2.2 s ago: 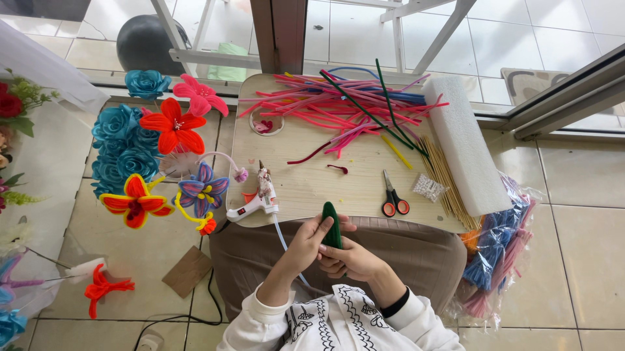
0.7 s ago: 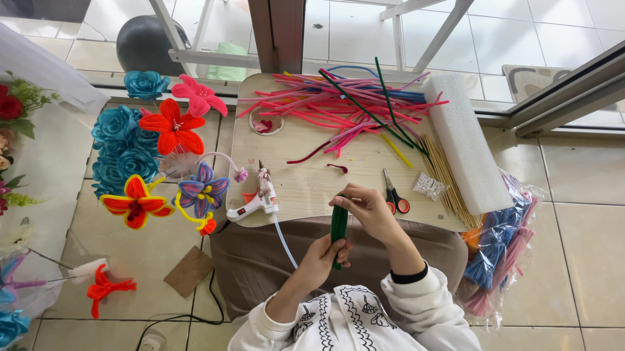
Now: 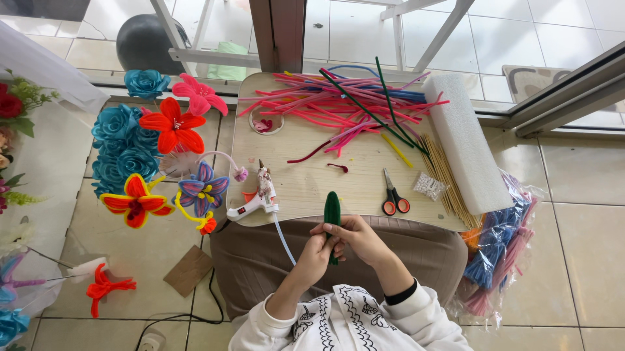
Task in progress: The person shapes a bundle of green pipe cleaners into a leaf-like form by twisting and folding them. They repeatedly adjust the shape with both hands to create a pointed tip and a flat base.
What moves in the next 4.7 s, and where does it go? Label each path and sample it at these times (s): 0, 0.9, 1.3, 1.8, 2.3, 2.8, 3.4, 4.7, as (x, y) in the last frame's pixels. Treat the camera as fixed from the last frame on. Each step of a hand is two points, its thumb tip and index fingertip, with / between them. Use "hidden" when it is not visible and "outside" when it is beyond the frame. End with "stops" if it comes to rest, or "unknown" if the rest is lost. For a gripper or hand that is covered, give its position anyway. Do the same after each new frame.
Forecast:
green pipe cleaner bundle: (332, 222) (329, 220) (332, 229) (335, 232) (340, 236) (333, 248) (334, 247) (338, 240)
left hand: (339, 233)/(338, 247) (325, 213)/(332, 202) (308, 215)/(315, 215) (308, 226)/(315, 222) (311, 234)/(319, 234) (334, 257)/(334, 268) (337, 252)/(333, 267) (330, 240)/(331, 255)
right hand: (324, 225)/(314, 234) (333, 229)/(333, 244) (339, 234)/(341, 249) (349, 237)/(354, 249) (353, 240)/(363, 251) (336, 253)/(346, 260) (346, 250)/(353, 257) (346, 234)/(346, 234)

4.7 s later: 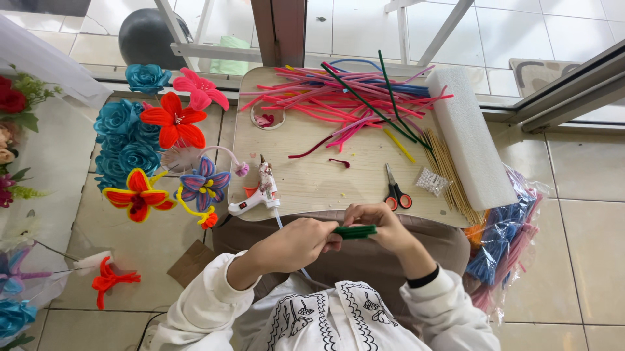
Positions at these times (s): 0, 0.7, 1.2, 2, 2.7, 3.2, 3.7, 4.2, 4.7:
green pipe cleaner bundle: (338, 233) (329, 218) (326, 222) (329, 224) (347, 246) (344, 236) (339, 221) stops
left hand: (329, 234)/(330, 248) (333, 218)/(331, 235) (331, 217)/(324, 233) (332, 227)/(329, 237) (343, 247)/(339, 259) (344, 235)/(341, 251) (342, 217)/(341, 235) (337, 213)/(342, 228) (335, 222)/(344, 231)
right hand: (346, 228)/(346, 228) (339, 224)/(338, 222) (338, 226)/(338, 225) (341, 229)/(334, 226) (348, 245)/(347, 238) (350, 231)/(350, 230) (350, 227)/(350, 226) (350, 225)/(348, 225) (344, 224)/(344, 219)

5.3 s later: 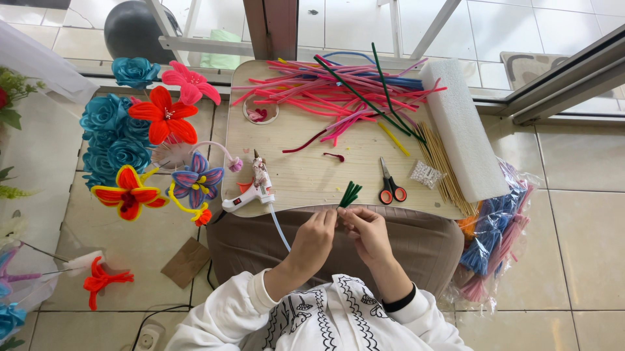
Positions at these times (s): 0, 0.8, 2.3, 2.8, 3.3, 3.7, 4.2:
green pipe cleaner bundle: (341, 208) (326, 229) (327, 231) (322, 217) (330, 196) (327, 201) (333, 207)
left hand: (333, 221)/(334, 220) (337, 234)/(335, 250) (328, 233)/(318, 245) (320, 228)/(322, 215) (337, 212)/(336, 206) (330, 211)/(331, 211) (333, 213)/(333, 214)
right hand: (341, 210)/(343, 213) (342, 230)/(336, 229) (333, 233)/(336, 231) (334, 222)/(335, 217) (334, 217)/(337, 212) (339, 215)/(340, 205) (331, 211)/(333, 207)

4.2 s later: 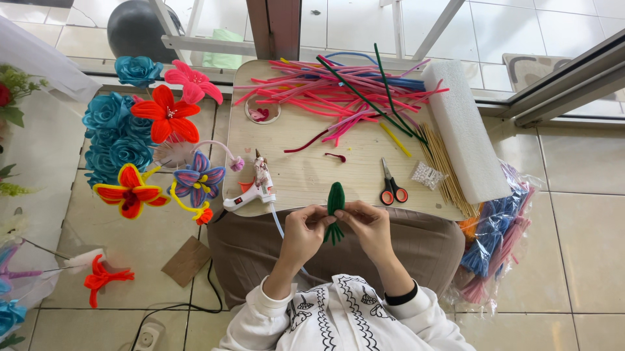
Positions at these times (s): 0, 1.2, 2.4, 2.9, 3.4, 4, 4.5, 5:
green pipe cleaner bundle: (335, 209) (350, 210) (339, 206) (336, 211) (336, 221) (343, 203) (340, 194) (340, 196)
left hand: (335, 214)/(335, 216) (331, 223)/(332, 207) (338, 202)/(338, 199) (339, 202)/(339, 200) (335, 202)/(335, 199) (321, 192)/(319, 177) (340, 204)/(341, 196) (339, 206)/(341, 198)
right hand: (333, 212)/(335, 208) (357, 214)/(356, 211) (341, 202)/(341, 199) (338, 207)/(339, 204) (337, 208)/(338, 204) (351, 190)/(351, 183) (339, 197)/(339, 190) (337, 203)/(339, 195)

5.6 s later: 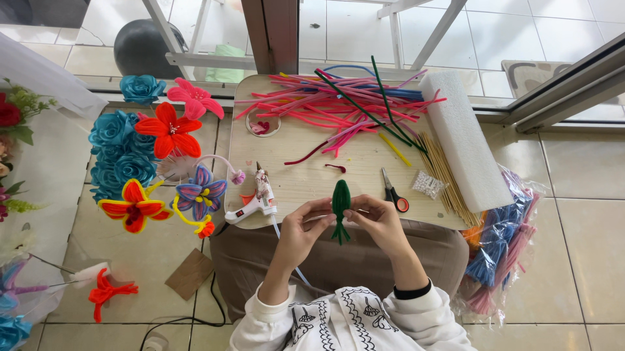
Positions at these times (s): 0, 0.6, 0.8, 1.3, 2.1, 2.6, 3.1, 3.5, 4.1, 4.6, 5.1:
green pipe cleaner bundle: (341, 207) (337, 212) (338, 215) (336, 216) (339, 212) (352, 225) (347, 223) (341, 224) (333, 226) (330, 224) (325, 221)
left hand: (336, 218)/(333, 201) (336, 210)/(337, 203) (337, 208)/(338, 201) (335, 201)/(337, 194) (332, 188)/(331, 180) (317, 213)/(327, 212) (326, 211)/(328, 204) (329, 208)/(328, 197) (331, 205)/(330, 195) (337, 210)/(341, 198) (326, 199)/(333, 199)
right hand: (339, 213)/(341, 206) (334, 218)/(336, 211) (340, 210)/(341, 204) (341, 204)/(340, 199) (335, 196)/(334, 186) (339, 214)/(334, 213) (336, 211)/(333, 207) (328, 222)/(325, 224) (319, 221)/(315, 221) (324, 223)/(322, 235) (327, 227)/(324, 240)

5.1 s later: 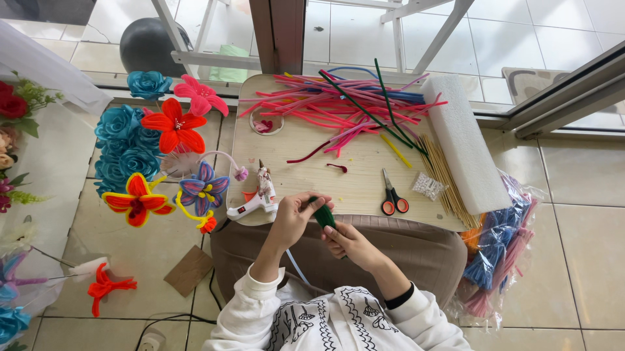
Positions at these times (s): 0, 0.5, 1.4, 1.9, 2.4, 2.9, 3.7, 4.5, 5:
green pipe cleaner bundle: (326, 220) (327, 218) (343, 217) (338, 232) (336, 239) (338, 228) (333, 222) (330, 224) (327, 217)
left hand: (327, 198)/(334, 198) (338, 207)/(341, 213) (340, 226)/(348, 233) (339, 236)/(347, 248) (337, 243)/(344, 258) (337, 233)/(346, 242) (335, 229)/(345, 231) (328, 219)/(330, 214) (329, 215)/(329, 211)
right hand: (327, 227)/(324, 239) (352, 205)/(339, 199) (327, 217)/(317, 217) (329, 224)/(321, 228) (353, 188)/(341, 194) (340, 227)/(327, 205) (339, 217)/(339, 200) (337, 218)/(339, 213) (323, 230)/(319, 233)

